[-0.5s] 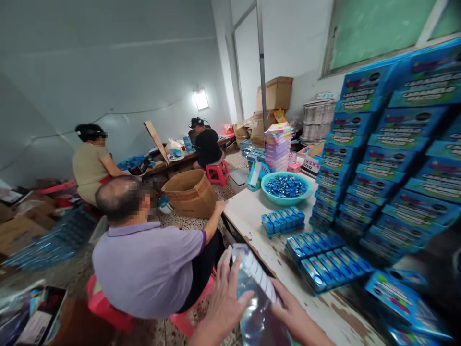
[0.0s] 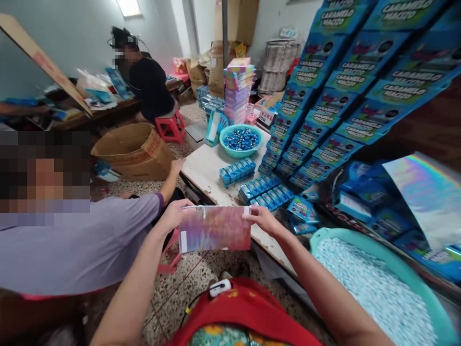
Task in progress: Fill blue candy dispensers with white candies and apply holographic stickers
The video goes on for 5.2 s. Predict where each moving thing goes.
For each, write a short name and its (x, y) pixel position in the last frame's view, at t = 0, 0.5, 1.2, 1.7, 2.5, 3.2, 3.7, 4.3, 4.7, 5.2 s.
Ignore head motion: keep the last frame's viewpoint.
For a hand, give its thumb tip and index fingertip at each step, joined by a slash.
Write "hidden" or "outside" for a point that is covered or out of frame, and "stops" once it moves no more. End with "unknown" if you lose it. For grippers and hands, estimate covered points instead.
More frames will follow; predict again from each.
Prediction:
holographic sticker sheet: (215, 228) (238, 222) (232, 189) (232, 189) (246, 206) (256, 197) (254, 209) (257, 204) (243, 203) (243, 203)
left hand: (195, 210)/(195, 212) (216, 201)/(214, 201) (214, 175)/(213, 176) (218, 174)/(217, 177) (232, 186)/(229, 190) (234, 178)/(231, 178) (239, 183)/(236, 185) (255, 191)/(259, 181) (262, 189)/(259, 194) (262, 189)/(259, 193)
right hand: (242, 217)/(243, 217) (267, 204)/(261, 203) (261, 181)/(259, 189) (261, 188)/(261, 194) (271, 221)/(272, 222) (286, 234)/(280, 234) (288, 220)/(287, 222) (274, 202)/(271, 213) (277, 210)/(276, 205) (265, 218)/(272, 209)

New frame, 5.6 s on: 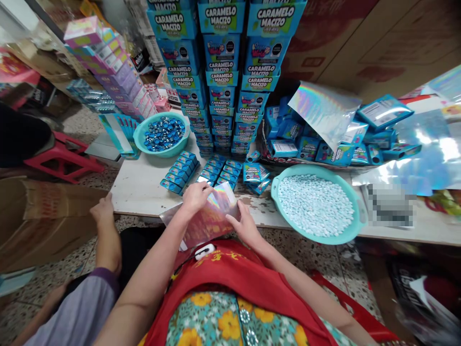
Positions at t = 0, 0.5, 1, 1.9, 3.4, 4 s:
holographic sticker sheet: (205, 217) (208, 218) (205, 217) (218, 202) (170, 213) (195, 203)
row of blue candy dispensers: (180, 172) (180, 172) (180, 172) (179, 172) (171, 183) (171, 173)
left hand: (211, 189)/(211, 192) (214, 189)/(213, 193) (214, 192)/(215, 188) (169, 165)/(177, 170) (170, 179)/(172, 180) (183, 193)/(184, 195)
right hand: (228, 216)/(235, 199) (235, 212)/(237, 207) (218, 188)/(218, 193) (234, 184)/(237, 190) (174, 203)/(174, 204) (207, 178)/(206, 175)

